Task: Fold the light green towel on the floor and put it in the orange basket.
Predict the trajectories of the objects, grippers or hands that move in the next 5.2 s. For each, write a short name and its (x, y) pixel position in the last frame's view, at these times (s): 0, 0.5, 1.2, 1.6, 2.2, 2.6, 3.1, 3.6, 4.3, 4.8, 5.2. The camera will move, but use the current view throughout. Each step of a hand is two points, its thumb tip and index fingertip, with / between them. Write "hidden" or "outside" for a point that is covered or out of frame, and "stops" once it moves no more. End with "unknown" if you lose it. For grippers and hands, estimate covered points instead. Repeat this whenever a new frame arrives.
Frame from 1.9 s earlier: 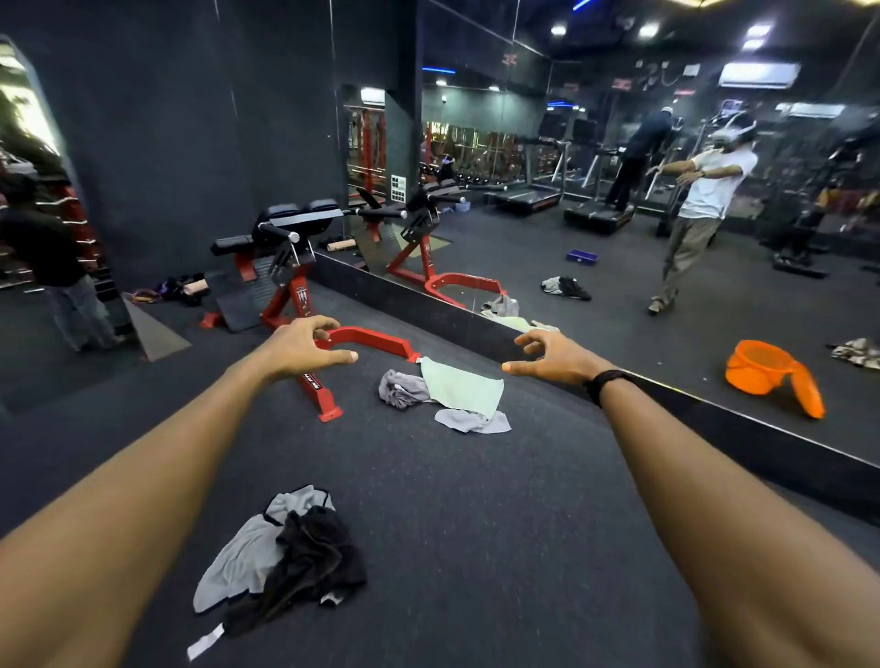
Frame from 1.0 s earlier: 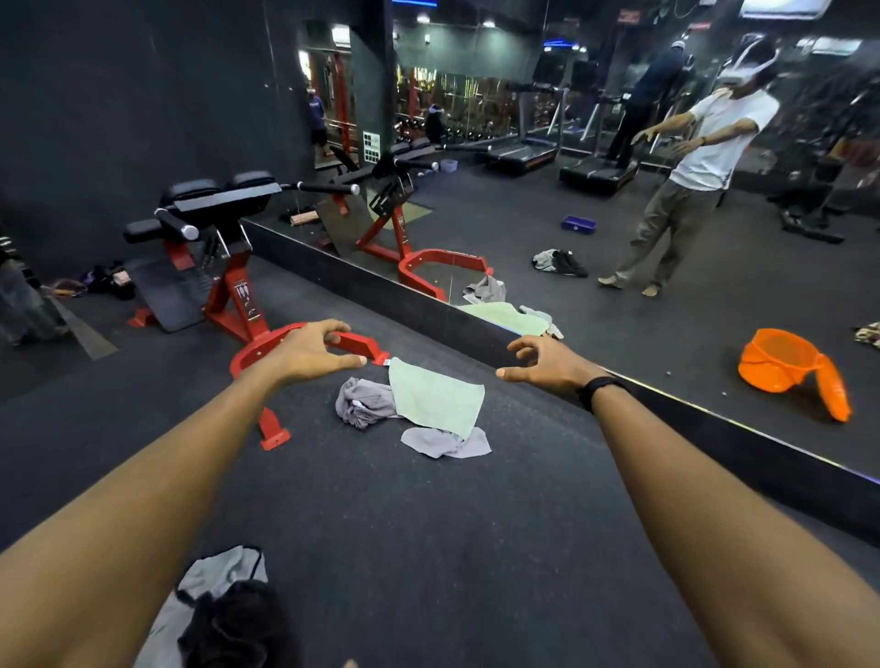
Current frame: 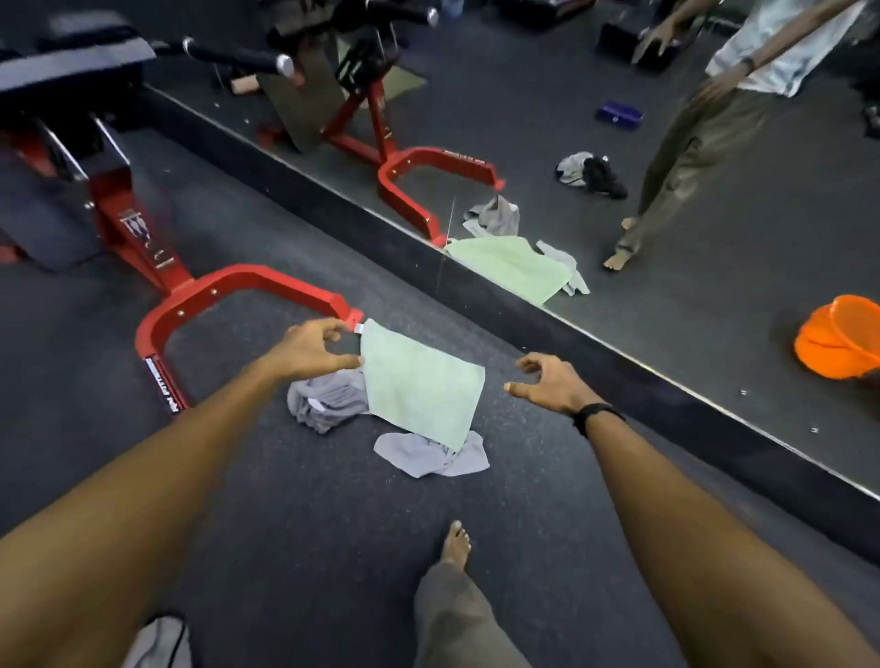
light green towel: (421, 384) (421, 384) (421, 384) (416, 382) (460, 317) (541, 257) (654, 246) (841, 414) hidden hidden hidden
left hand: (367, 365)/(353, 335) (389, 376)/(378, 362) (400, 432)/(393, 424) (401, 426)/(395, 417) (428, 279)/(419, 264) (478, 122)/(467, 98) (646, 47)/(645, 13) (867, 183)/outside outside unknown
right hand: (501, 387)/(514, 369) (476, 399)/(482, 394) (451, 450)/(458, 436) (462, 430)/(459, 427) (490, 259)/(489, 262) (584, 107)/(591, 113) (811, 60)/(844, 77) outside unknown

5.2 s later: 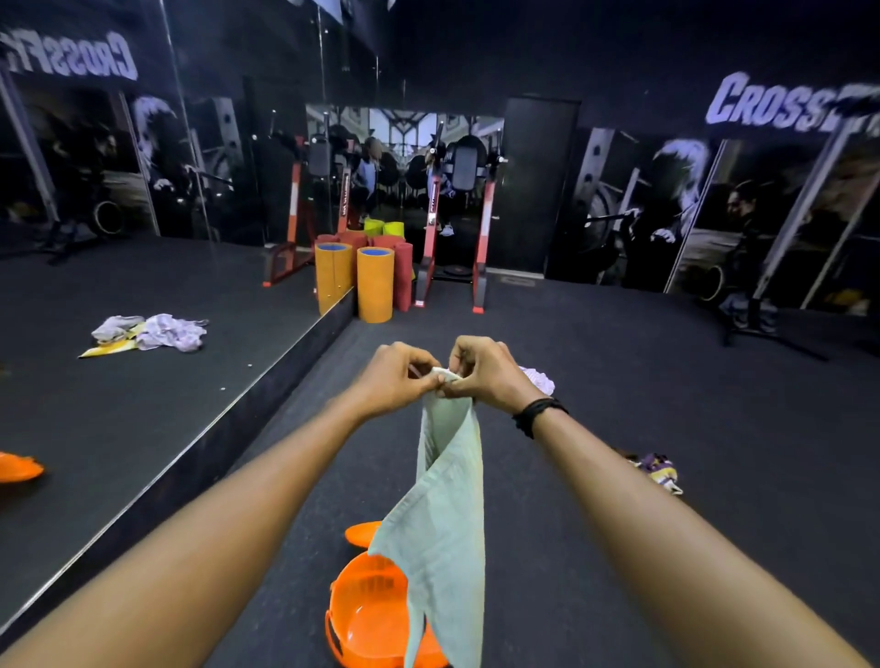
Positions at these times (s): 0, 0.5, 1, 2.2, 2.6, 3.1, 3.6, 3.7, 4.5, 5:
light green towel: (443, 530) (442, 349) (458, 317) (449, 308) (426, 303) (437, 297) (438, 310) (441, 294) (435, 286) (427, 281)
left hand: (444, 373)/(443, 375) (385, 270)/(385, 279) (335, 271)/(336, 275) (423, 294)/(421, 283) (371, 274)/(357, 257) (365, 262)/(356, 257) (392, 278)/(386, 288) (394, 278)/(390, 285) (377, 275)/(367, 270) (374, 280)/(368, 258)
right hand: (443, 388)/(459, 377) (499, 382)/(511, 372) (486, 297)/(497, 304) (429, 277)/(435, 292) (441, 282)/(449, 281) (451, 261)/(444, 254) (451, 274)/(442, 282) (450, 274)/(440, 278) (446, 273)/(448, 268) (441, 270)/(447, 267)

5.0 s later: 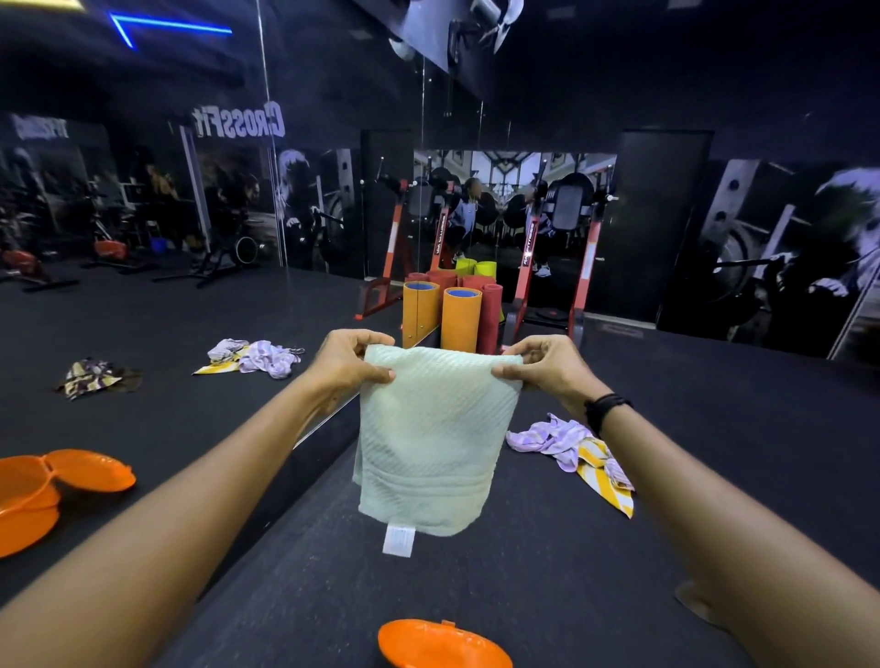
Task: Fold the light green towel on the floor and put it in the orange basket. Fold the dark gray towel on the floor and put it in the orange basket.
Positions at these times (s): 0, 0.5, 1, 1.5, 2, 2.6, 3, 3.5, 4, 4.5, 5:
light green towel: (436, 438) (444, 454) (440, 407) (438, 414) (439, 424) (449, 395) (452, 411) (488, 571) outside outside outside
left hand: (394, 382)/(392, 348) (401, 393)/(384, 385) (400, 379)/(386, 377) (398, 387)/(391, 353) (401, 399)/(392, 386) (415, 401)/(406, 383) (391, 427)/(382, 417) (394, 564)/(382, 542) outside outside (375, 560)/(361, 533)
right hand: (493, 374)/(505, 366) (506, 378)/(516, 375) (497, 376)/(512, 366) (492, 395)/(499, 348) (491, 396)/(506, 393) (489, 394)/(485, 370) (490, 401)/(492, 382) (491, 551)/(501, 540) outside outside (453, 537)/(466, 510)

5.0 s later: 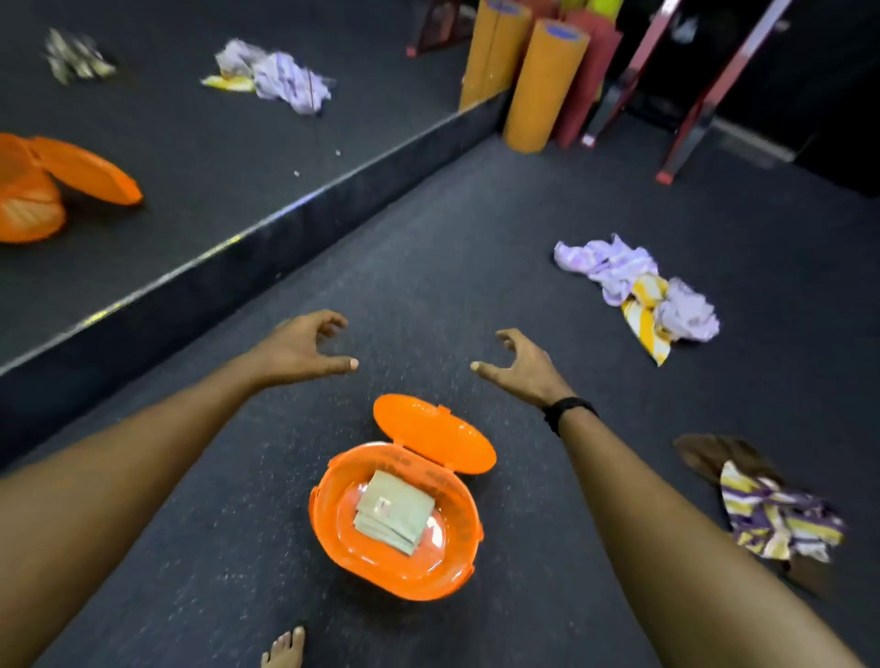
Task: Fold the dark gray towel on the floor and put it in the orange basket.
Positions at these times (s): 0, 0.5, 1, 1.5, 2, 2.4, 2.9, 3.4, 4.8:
left hand: (354, 361)/(342, 320) (131, 14)/outside unknown
right hand: (475, 359)/(502, 326) (577, 70)/outside outside unknown

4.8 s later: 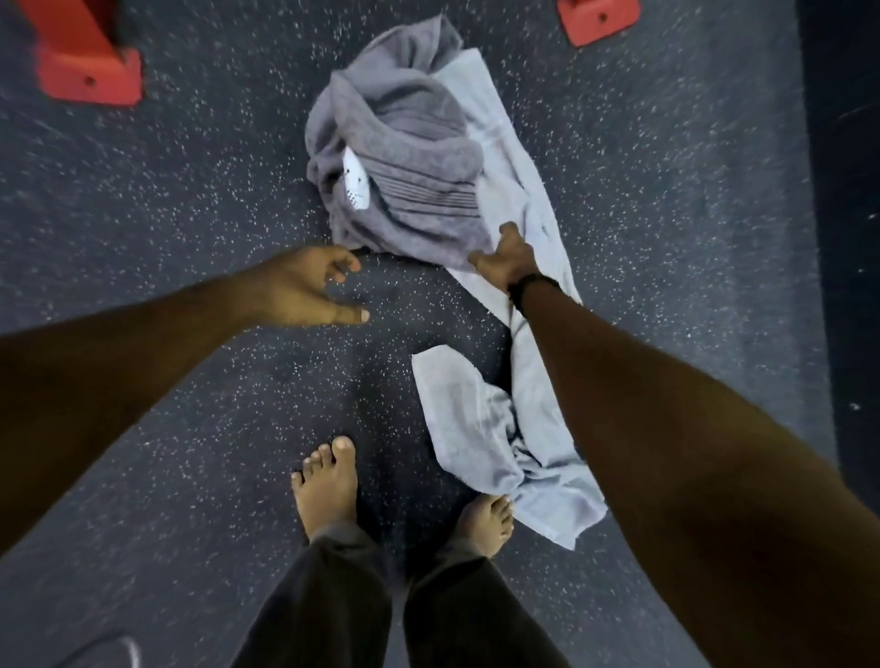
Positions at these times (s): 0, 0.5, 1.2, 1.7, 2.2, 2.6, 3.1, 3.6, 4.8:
dark gray towel: (399, 152) (433, 99) hidden hidden hidden hidden hidden hidden hidden
left hand: (370, 318)/(362, 268) (383, 238)/(380, 156) unknown
right hand: (467, 255)/(495, 241) (568, 136)/(581, 151) unknown

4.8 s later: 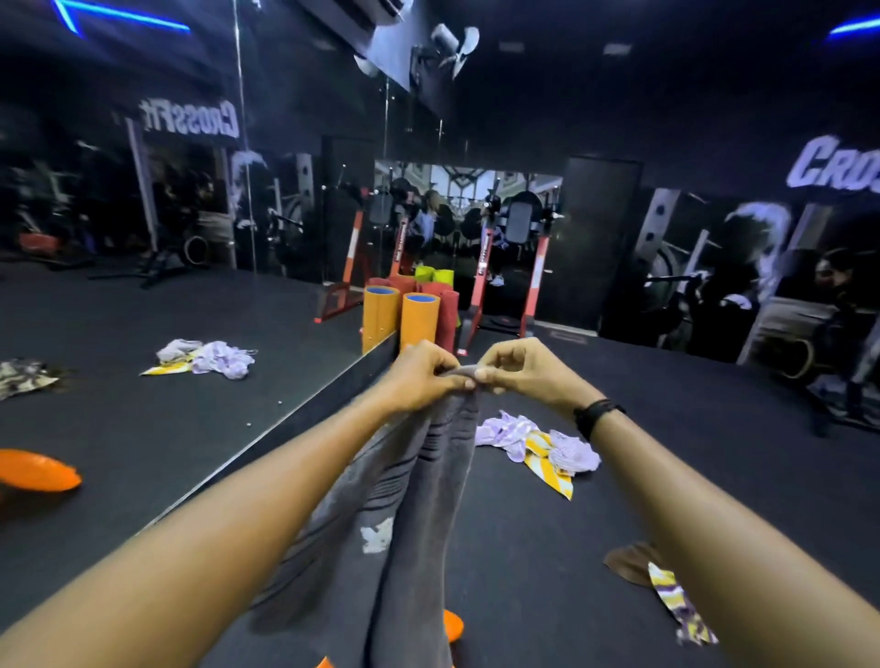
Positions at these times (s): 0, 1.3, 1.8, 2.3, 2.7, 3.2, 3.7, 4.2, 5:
dark gray towel: (406, 516) (417, 452) (406, 454) (399, 456) (410, 442) (396, 430) (401, 455) (433, 402) (420, 470)
left hand: (476, 381)/(450, 393) (387, 374)/(386, 381) (416, 363)/(417, 351) (428, 364)/(423, 346) (402, 343)/(407, 330) (368, 324)/(374, 314) (351, 366)/(348, 366) (394, 359)/(393, 370) (391, 368)/(385, 372)
right hand: (474, 375)/(482, 380) (460, 324)/(465, 338) (417, 359)/(425, 347) (423, 358)/(419, 338) (442, 365)/(435, 350) (457, 368)/(481, 368) (465, 375)/(469, 346) (480, 351)/(483, 363) (480, 369)/(478, 380)

